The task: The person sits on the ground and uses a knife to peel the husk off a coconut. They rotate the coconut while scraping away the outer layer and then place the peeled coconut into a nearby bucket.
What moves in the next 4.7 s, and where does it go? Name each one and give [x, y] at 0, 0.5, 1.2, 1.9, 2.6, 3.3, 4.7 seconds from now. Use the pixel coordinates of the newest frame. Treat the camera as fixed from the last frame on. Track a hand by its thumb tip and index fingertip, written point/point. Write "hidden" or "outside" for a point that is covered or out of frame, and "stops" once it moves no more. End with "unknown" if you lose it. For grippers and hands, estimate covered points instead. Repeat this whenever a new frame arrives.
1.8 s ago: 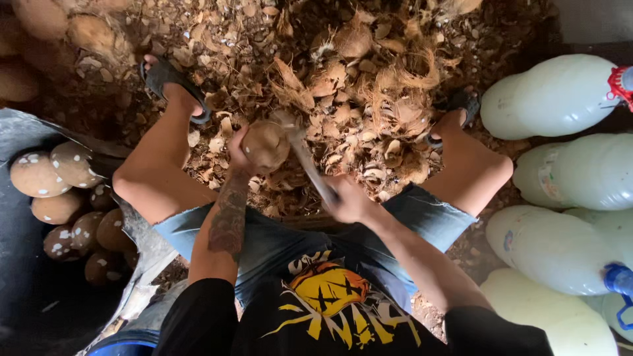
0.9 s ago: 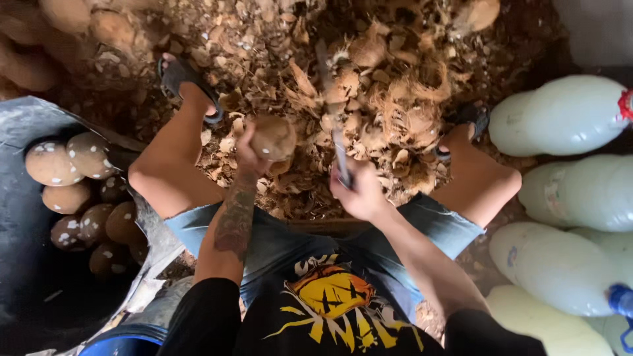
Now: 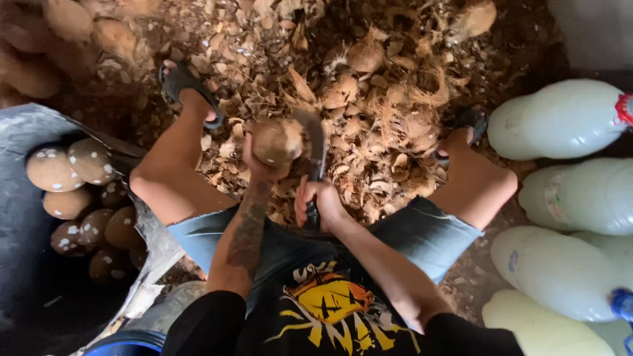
curved knife: [315, 153] [321, 179] [316, 170] [325, 154] [321, 169] [308, 169] [358, 224]
peeled coconut with white spots: [275, 141] [280, 150] [285, 153] [273, 139] [277, 147] [283, 148] [289, 152]
left hand: [259, 133]/[281, 128] [280, 136]/[282, 134] [277, 134]/[288, 134] [257, 129]/[274, 128] [258, 116]/[278, 117] [260, 132]/[282, 126] [277, 132]/[296, 134]
right hand: [304, 199]/[306, 204] [320, 210]/[325, 204] [326, 217]/[328, 223] [327, 210]/[328, 204] [327, 213]/[328, 215] [316, 212]/[315, 201] [337, 221]/[337, 216]

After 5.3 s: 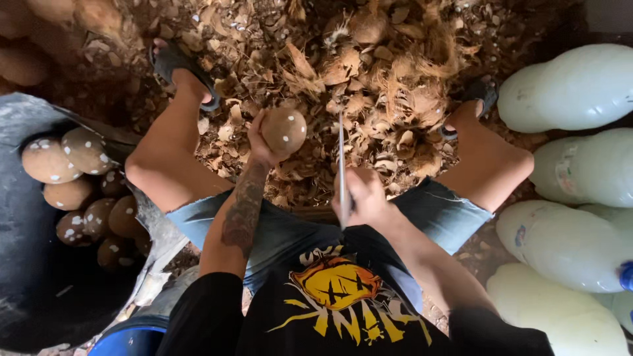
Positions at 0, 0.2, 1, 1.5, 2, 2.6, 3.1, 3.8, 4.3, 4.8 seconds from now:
curved knife: [342, 168] [329, 159] [303, 167] [384, 80] [402, 30] [404, 46] stops
peeled coconut with white spots: [283, 131] [282, 133] [283, 130] [289, 141] [284, 136] [294, 97] [200, 79] [122, 185] [134, 181] hidden
left hand: [265, 114]/[282, 117] [263, 112]/[281, 110] [265, 110]/[282, 114] [275, 123]/[284, 128] [269, 120]/[277, 126] [257, 91]/[277, 92] [84, 137]/[131, 112] [62, 270]/[87, 254] [77, 268]/[96, 255] [99, 158]/[100, 158]
right hand: [333, 201]/[335, 196] [331, 202]/[329, 189] [331, 206]/[332, 188] [364, 128]/[376, 127] [402, 56]/[411, 59] [294, 86]/[305, 76] [207, 81]/[206, 45] [149, 203]/[113, 190] [149, 190]/[130, 183] [251, 105]/[235, 101]

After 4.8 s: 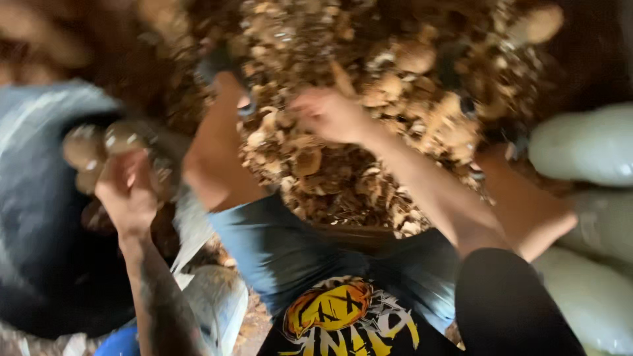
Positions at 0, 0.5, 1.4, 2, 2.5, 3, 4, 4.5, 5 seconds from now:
curved knife: [452, 71] [452, 71] [443, 67] [449, 64] [475, 73] [443, 113] [402, 145] [386, 146] [449, 118]
fibrous brown coconut: [413, 55] [413, 55] [413, 55] [363, 38] [364, 116] [338, 170] [339, 194] [348, 188] [369, 169]
left hand: [143, 160]/[143, 159] [353, 109]/[350, 106] [381, 34]/[377, 37] [363, 25]/[333, 32] [343, 89]/[350, 100] [326, 139]/[325, 138] [353, 199]/[350, 162] [355, 213]/[359, 189] [356, 177]/[375, 134]
right hand: [300, 124]/[285, 118] [479, 109]/[476, 112] [443, 109]/[451, 109] [442, 106]/[453, 116] [464, 114]/[473, 107] [411, 172]/[416, 167] [357, 186]/[370, 176] [352, 190]/[365, 186] [416, 124]/[422, 122]

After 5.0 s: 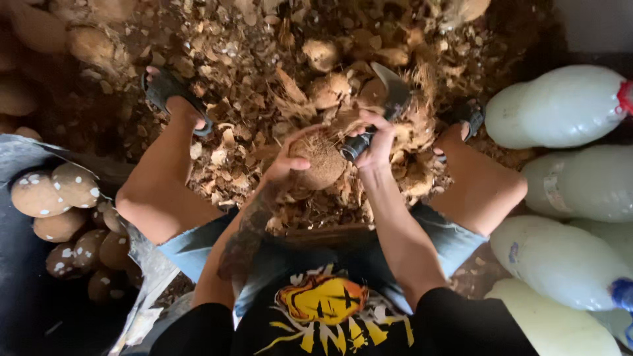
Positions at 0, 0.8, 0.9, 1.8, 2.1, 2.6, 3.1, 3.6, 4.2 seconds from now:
curved knife: [388, 102] [404, 47] [399, 47] [392, 202] [321, 189] [312, 184] [311, 176] [310, 188] [328, 233]
fibrous brown coconut: [316, 160] [274, 133] [276, 132] [275, 150] [277, 150] [282, 162] [281, 157] [292, 156] [283, 154]
left hand: [311, 172]/[325, 127] [247, 125]/[265, 110] [252, 119]/[270, 105] [256, 136]/[271, 132] [259, 135]/[278, 135] [274, 134]/[283, 135] [276, 141]/[285, 144] [274, 138]/[288, 138] [260, 137]/[276, 139]
right hand: [360, 112]/[366, 110] [391, 92]/[425, 66] [389, 93]/[412, 75] [329, 235]/[334, 233] [322, 232]/[326, 235] [327, 232]/[325, 232] [321, 230]/[323, 224] [315, 235]/[318, 242] [319, 253]/[326, 256]

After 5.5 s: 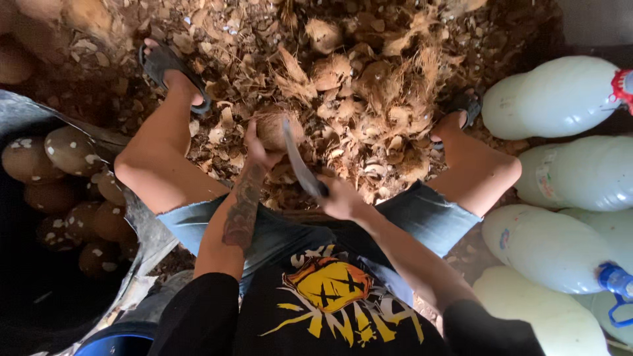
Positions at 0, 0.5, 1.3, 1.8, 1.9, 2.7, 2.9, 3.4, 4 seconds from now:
curved knife: [301, 163] [314, 186] [315, 156] [319, 164] [310, 153] [350, 234] [325, 165] [310, 156] [312, 155]
left hand: [254, 115]/[278, 114] [256, 115]/[277, 114] [254, 109]/[272, 106] [259, 108]/[274, 117] [258, 110]/[273, 109] [270, 118]/[276, 122] [277, 114]/[288, 113] [254, 113]/[274, 105] [259, 117]/[283, 114]
right hand: [315, 207]/[321, 199] [317, 211]/[316, 205] [324, 210]/[329, 212] [326, 210]/[327, 216] [324, 213]/[325, 213] [312, 202]/[310, 197] [326, 205]/[325, 204] [308, 199]/[320, 187] [321, 200]/[319, 195]

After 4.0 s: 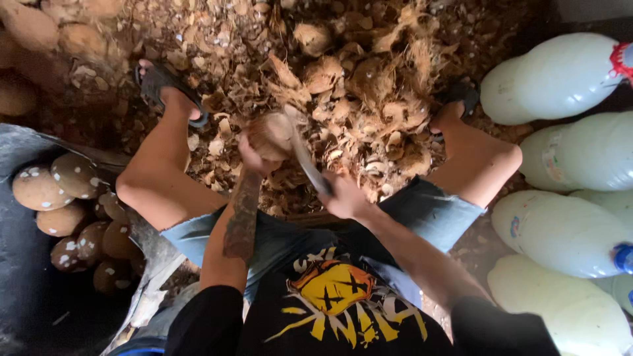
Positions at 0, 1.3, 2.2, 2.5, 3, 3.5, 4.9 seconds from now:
curved knife: [306, 158] [409, 212] [313, 161] [345, 174] [328, 144] [310, 166] [330, 140]
left hand: [251, 125]/[275, 120] [238, 121]/[263, 113] [255, 123]/[275, 114] [234, 126]/[261, 119] [242, 125]/[258, 117] [284, 131]/[269, 108] [235, 122]/[262, 106]
right hand: [318, 202]/[316, 198] [324, 229]/[321, 224] [327, 212]/[330, 219] [331, 231]/[325, 230] [330, 200]/[330, 206] [315, 207]/[318, 208] [329, 193]/[330, 197]

